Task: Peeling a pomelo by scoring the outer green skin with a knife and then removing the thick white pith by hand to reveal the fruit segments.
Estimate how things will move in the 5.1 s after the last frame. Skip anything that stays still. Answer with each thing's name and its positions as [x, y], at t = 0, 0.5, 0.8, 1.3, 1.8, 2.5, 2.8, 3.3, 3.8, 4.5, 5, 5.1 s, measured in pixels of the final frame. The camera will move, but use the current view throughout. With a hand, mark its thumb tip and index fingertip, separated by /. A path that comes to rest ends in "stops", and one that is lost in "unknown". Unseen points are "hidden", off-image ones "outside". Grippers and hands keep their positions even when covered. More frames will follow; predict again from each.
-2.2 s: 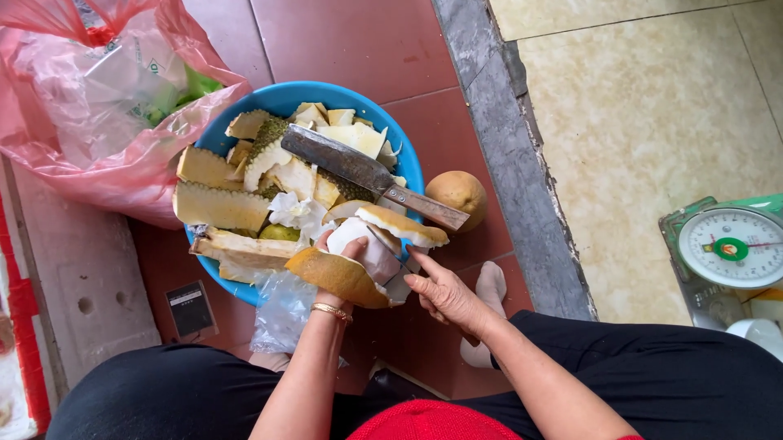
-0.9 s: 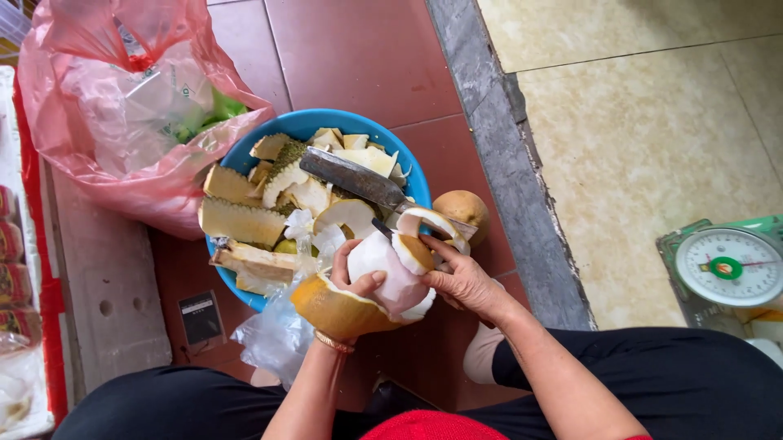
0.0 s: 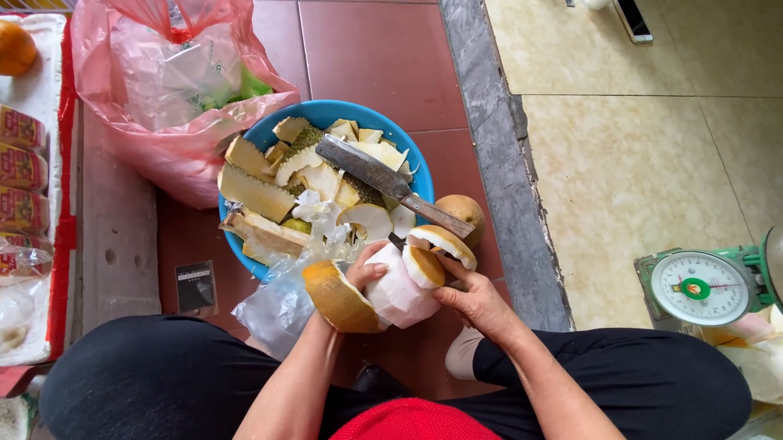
pomelo being peeled: [401, 287] [421, 287] [408, 261] [335, 169] [295, 113] [321, 185] [305, 253] [314, 275] [305, 245] [229, 223] [239, 243] [244, 245]
narrow wooden-handled knife: [401, 246] [468, 287] [466, 252] [410, 175] [355, 190] [371, 83] [386, 81] [394, 6] outside [389, 295] [387, 313] [386, 294]
long spiral of yellow pomelo rind: [349, 293] [356, 303] [350, 292] [316, 250] [295, 185] [325, 120] [341, 148] [345, 111] outside [334, 76] stops
left hand: [380, 264]/[387, 240] [401, 280]/[407, 241] [375, 252]/[387, 213] [264, 166]/[304, 145] [244, 93]/[262, 109] [304, 156]/[299, 150] [267, 212]/[312, 207] [291, 247]/[301, 246] [272, 217]/[303, 213] [169, 213]/[221, 194] [164, 238]/[224, 208] [167, 238]/[231, 209]
right hand: [434, 292]/[437, 257] [466, 285]/[454, 268] [474, 239]/[468, 281] [408, 155]/[415, 181] [325, 209]/[352, 136] [369, 116]/[369, 55] [380, 107]/[388, 55] [376, 21]/outside outside [372, 311]/[374, 271] [352, 284]/[360, 247] [399, 264]/[395, 220]

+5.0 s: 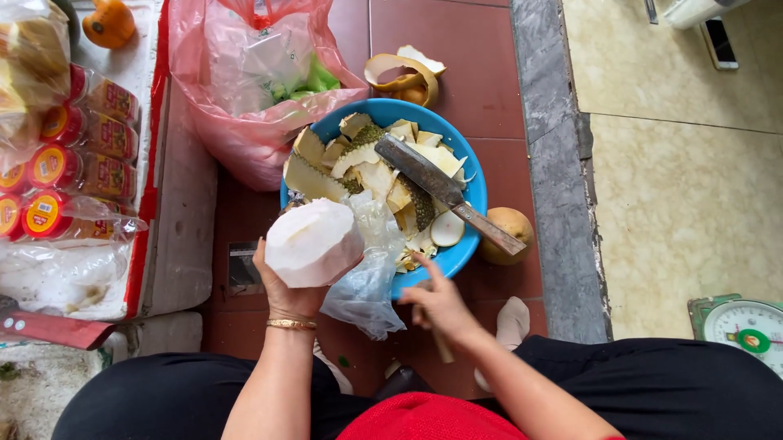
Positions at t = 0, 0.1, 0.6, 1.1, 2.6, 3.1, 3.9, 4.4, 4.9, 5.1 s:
pomelo being peeled: [313, 243] [317, 245] [307, 240] [307, 239] [458, 203] [442, 189] [393, 163] [406, 166] [388, 161] [388, 154]
narrow wooden-handled knife: [433, 325] [433, 306] [434, 235] [395, 230] [519, 201] [516, 254] [456, 260] [464, 192] [441, 265] [482, 298]
round slice of pomelo rind: [448, 229] [448, 229] [456, 225] [389, 256] hidden hidden hidden hidden hidden hidden
left hand: [251, 232]/[302, 208] [253, 233]/[307, 208] [250, 227]/[303, 209] [252, 233]/[293, 213] [393, 175]/[450, 196] [426, 182]/[409, 146] [355, 159]/[367, 139] [392, 181]/[377, 139] [364, 179]/[352, 148] [364, 176]/[357, 142]
right hand: [403, 292]/[413, 256] [449, 278]/[450, 233] [447, 237]/[423, 213] [385, 262]/[406, 210] [483, 238]/[519, 159] [538, 223]/[516, 165] [460, 256]/[457, 207] [467, 151]/[458, 107] [443, 257]/[448, 208] [478, 272]/[478, 236]

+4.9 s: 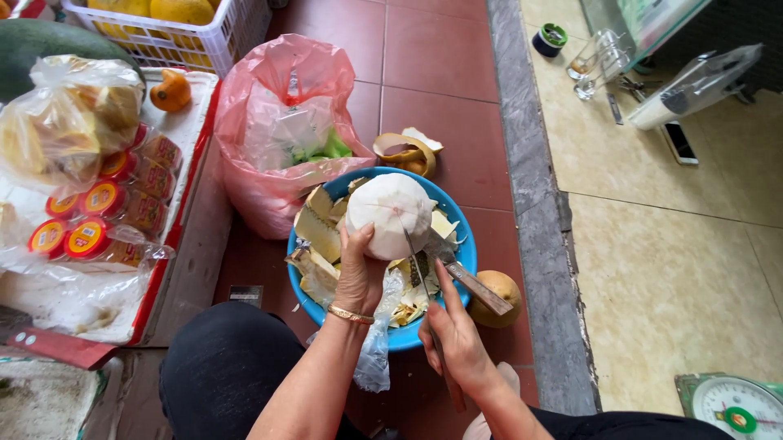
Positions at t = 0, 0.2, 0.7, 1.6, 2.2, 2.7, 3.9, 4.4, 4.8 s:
pomelo being peeled: [389, 216] [390, 210] [393, 220] [369, 211] [393, 222] [416, 230] [399, 217] [387, 213] [384, 215]
narrow wooden-handled knife: [431, 312] [467, 349] [426, 248] [415, 327] [520, 324] [502, 314] [433, 276] [411, 277] [440, 257]
left hand: [368, 229]/[359, 204] [368, 226]/[364, 199] [385, 226]/[358, 201] [340, 216]/[353, 200] [344, 228]/[371, 202] [393, 226]/[387, 199] [390, 228]/[361, 191] [378, 215]/[349, 188] [374, 212]/[348, 191]
right hand: [432, 303]/[439, 261] [464, 321]/[466, 290] [425, 209]/[420, 186] [415, 317]/[419, 279] [524, 310]/[510, 273] [477, 292]/[468, 242] [415, 269]/[431, 227] [408, 255]/[425, 221] [428, 260]/[431, 218]

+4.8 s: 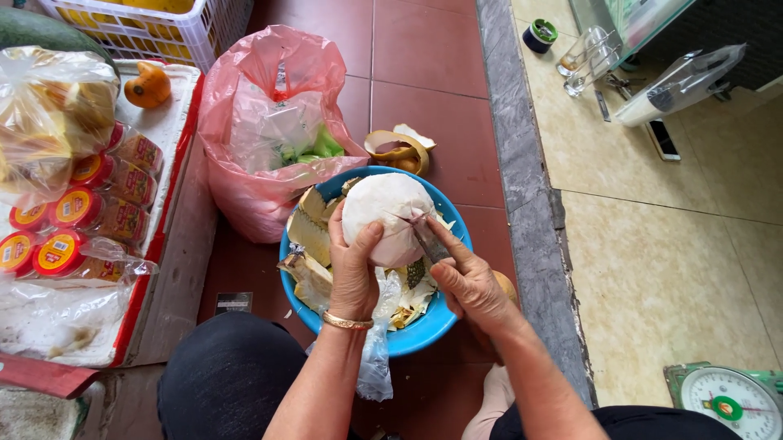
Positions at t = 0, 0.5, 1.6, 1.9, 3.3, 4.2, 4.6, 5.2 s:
pomelo being peeled: [388, 220] [388, 222] [421, 278] [420, 275] [434, 292] [435, 262] [435, 273] [389, 250]
narrow wooden-handled knife: [447, 263] [434, 286] [530, 281] [489, 306] [500, 304] [549, 334] [516, 300] [486, 333]
left hand: [380, 218]/[348, 194] [387, 226]/[343, 197] [412, 249]/[411, 231] [409, 245]/[411, 228] [426, 262]/[434, 245] [406, 271]/[407, 221] [413, 271]/[412, 220] [364, 251]/[361, 219]
right hand: [435, 266]/[436, 222] [426, 255]/[436, 216] [480, 304]/[440, 247] [466, 290]/[453, 252] [481, 317]/[464, 266] [517, 304]/[501, 240] [482, 306]/[469, 244] [469, 264]/[467, 237]

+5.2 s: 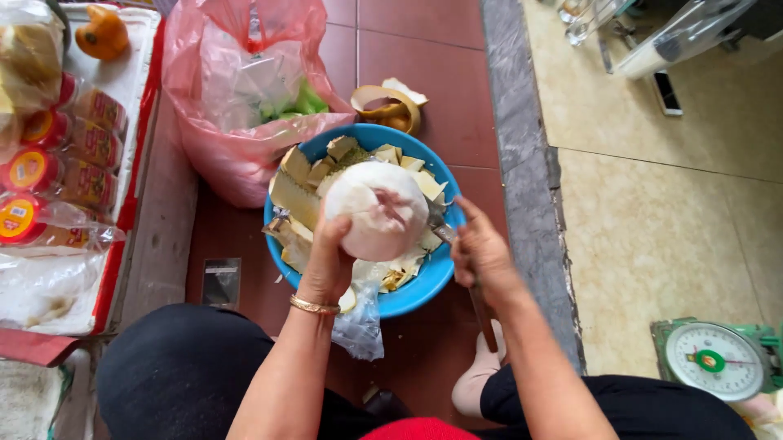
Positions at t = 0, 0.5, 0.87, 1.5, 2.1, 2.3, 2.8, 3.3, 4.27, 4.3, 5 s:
pomelo being peeled: [376, 210] [365, 210] [387, 223] [403, 247] [413, 226] [406, 226] [395, 256] [395, 235] [405, 245] [407, 245] [409, 239]
narrow wooden-handled knife: [475, 293] [413, 264] [443, 285] stops
left hand: [347, 212]/[345, 178] [330, 212]/[330, 179] [366, 228]/[355, 180] [384, 247]/[381, 194] [424, 254]/[379, 186] [414, 242]/[371, 189] [379, 271]/[361, 190] [403, 257]/[377, 190] [407, 263]/[390, 194] [408, 264]/[391, 194] [401, 261]/[382, 198]
right hand: [460, 224]/[458, 196] [410, 251]/[425, 212] [409, 234]/[414, 169] [440, 204]/[438, 212] [427, 219]/[434, 191] [427, 199]/[429, 188] [419, 179]/[423, 181] [402, 228]/[403, 205] [418, 194]/[426, 202] [421, 188]/[430, 199] [388, 176]/[396, 194]

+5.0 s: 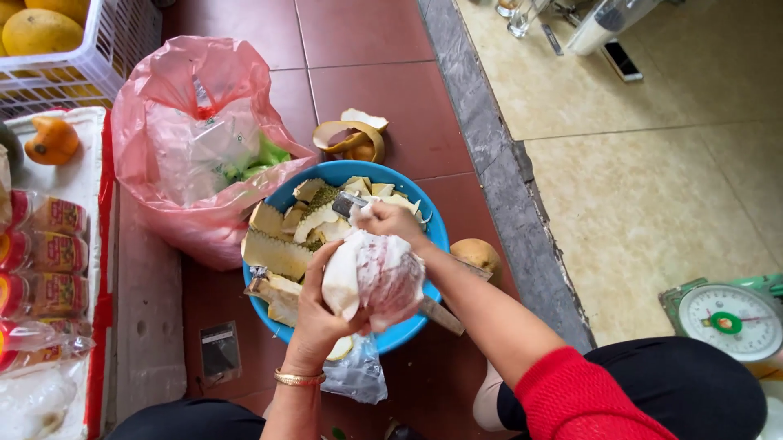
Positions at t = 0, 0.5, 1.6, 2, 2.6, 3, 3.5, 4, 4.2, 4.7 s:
pomelo being peeled: [374, 279] [360, 270] [345, 259] [319, 251] [315, 252] [314, 259] [303, 268] [307, 256] [312, 256] [314, 270]
left hand: [370, 303]/[341, 244] [365, 292]/[329, 236] [331, 281]/[295, 223] [334, 263]/[268, 241] [326, 260]/[257, 249] [298, 263]/[264, 243] [249, 271]/[288, 242] [276, 261]/[289, 240] [303, 269]/[260, 228] [266, 281]/[284, 248]
right hand: [353, 213]/[366, 227] [386, 257]/[379, 239] [376, 232]/[381, 213] [350, 267]/[349, 222] [347, 258]/[369, 237] [359, 262]/[384, 267] [394, 245]/[409, 246] [358, 224]/[357, 184] [352, 250]/[349, 219] [371, 219]/[368, 220]

